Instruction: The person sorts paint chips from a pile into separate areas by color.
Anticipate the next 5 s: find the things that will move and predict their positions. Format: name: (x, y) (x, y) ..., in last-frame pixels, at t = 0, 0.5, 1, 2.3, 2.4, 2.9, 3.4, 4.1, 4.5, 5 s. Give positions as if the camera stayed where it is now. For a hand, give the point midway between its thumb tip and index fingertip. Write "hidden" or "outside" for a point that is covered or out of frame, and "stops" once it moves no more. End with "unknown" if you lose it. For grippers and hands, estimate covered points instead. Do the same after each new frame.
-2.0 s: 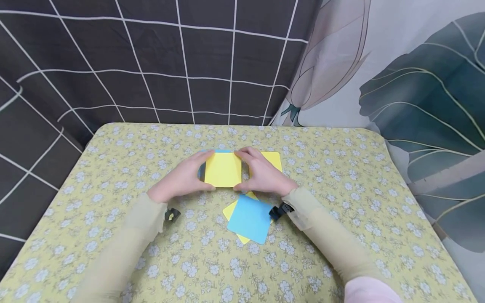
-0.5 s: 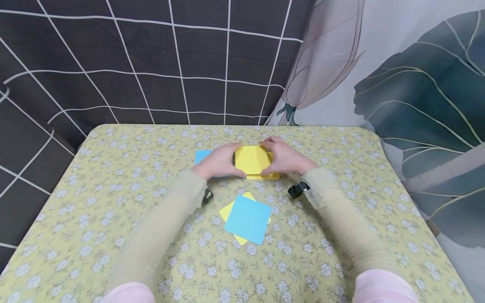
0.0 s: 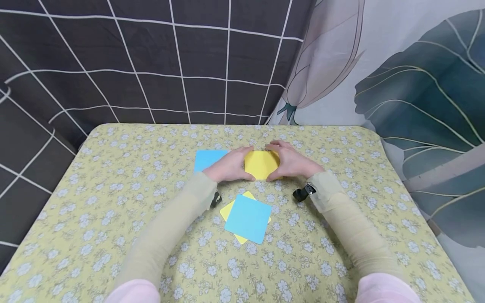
blue square paint chip: (249, 219) (249, 219) (249, 219) (249, 220) (250, 220) (250, 220) (245, 210) (211, 166) (209, 162) (210, 161)
left hand: (257, 162) (259, 163) (259, 163) (248, 219) (247, 218) (248, 217) (241, 208) (207, 165) (206, 160) (210, 159)
right hand: (269, 162) (269, 163) (268, 162) (260, 223) (261, 223) (260, 224) (255, 211) (221, 166) (217, 161) (215, 160)

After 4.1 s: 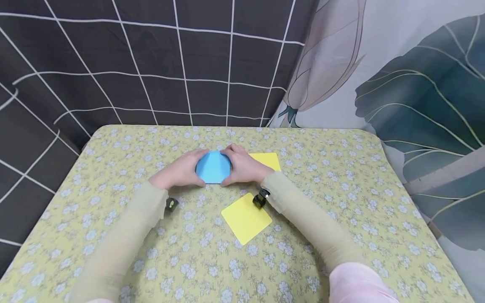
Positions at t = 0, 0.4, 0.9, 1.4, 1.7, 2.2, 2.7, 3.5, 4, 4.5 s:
left hand: (208, 167) (208, 161) (211, 160) (212, 161) (213, 162) (235, 196) (244, 215) (243, 215) (245, 216) (247, 216)
right hand: (223, 168) (219, 163) (217, 161) (216, 157) (222, 159) (245, 188) (254, 213) (256, 214) (259, 214) (260, 213)

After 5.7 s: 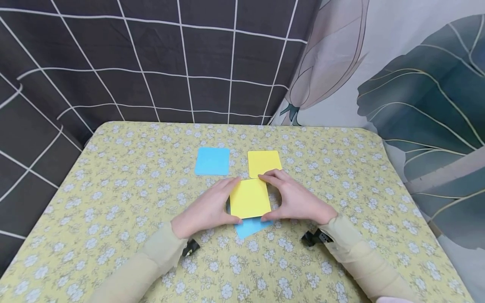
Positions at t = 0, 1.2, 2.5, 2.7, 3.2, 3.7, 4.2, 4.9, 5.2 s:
yellow square paint chip: (250, 198) (267, 156) (265, 163) stops
blue square paint chip: (251, 226) (251, 226) (251, 226) (251, 226) (251, 226) (251, 226) (251, 211) (253, 210) (256, 210)
left hand: (244, 199) (259, 154) (257, 160) (257, 165) (253, 186) (249, 206) (247, 211) stops
right hand: (263, 198) (279, 155) (277, 160) (277, 164) (270, 177) (261, 197) (256, 207) (257, 211) (258, 211)

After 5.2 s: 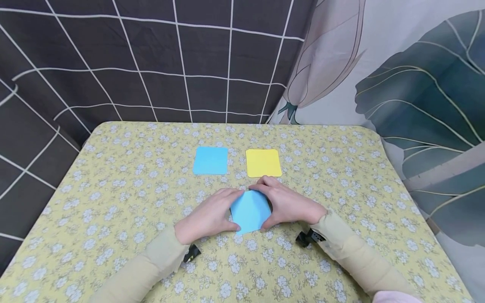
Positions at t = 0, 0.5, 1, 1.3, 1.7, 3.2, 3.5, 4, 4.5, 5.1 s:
blue square paint chip: (250, 211) (250, 211) (250, 212) (249, 209) (247, 203) (235, 192) (224, 178) (211, 157) stops
left hand: (245, 210) (246, 210) (247, 211) (248, 211) (245, 206) (231, 193) (220, 178) (206, 157) stops
right hand: (257, 210) (258, 210) (258, 210) (256, 207) (254, 202) (245, 191) (235, 177) (220, 157) stops

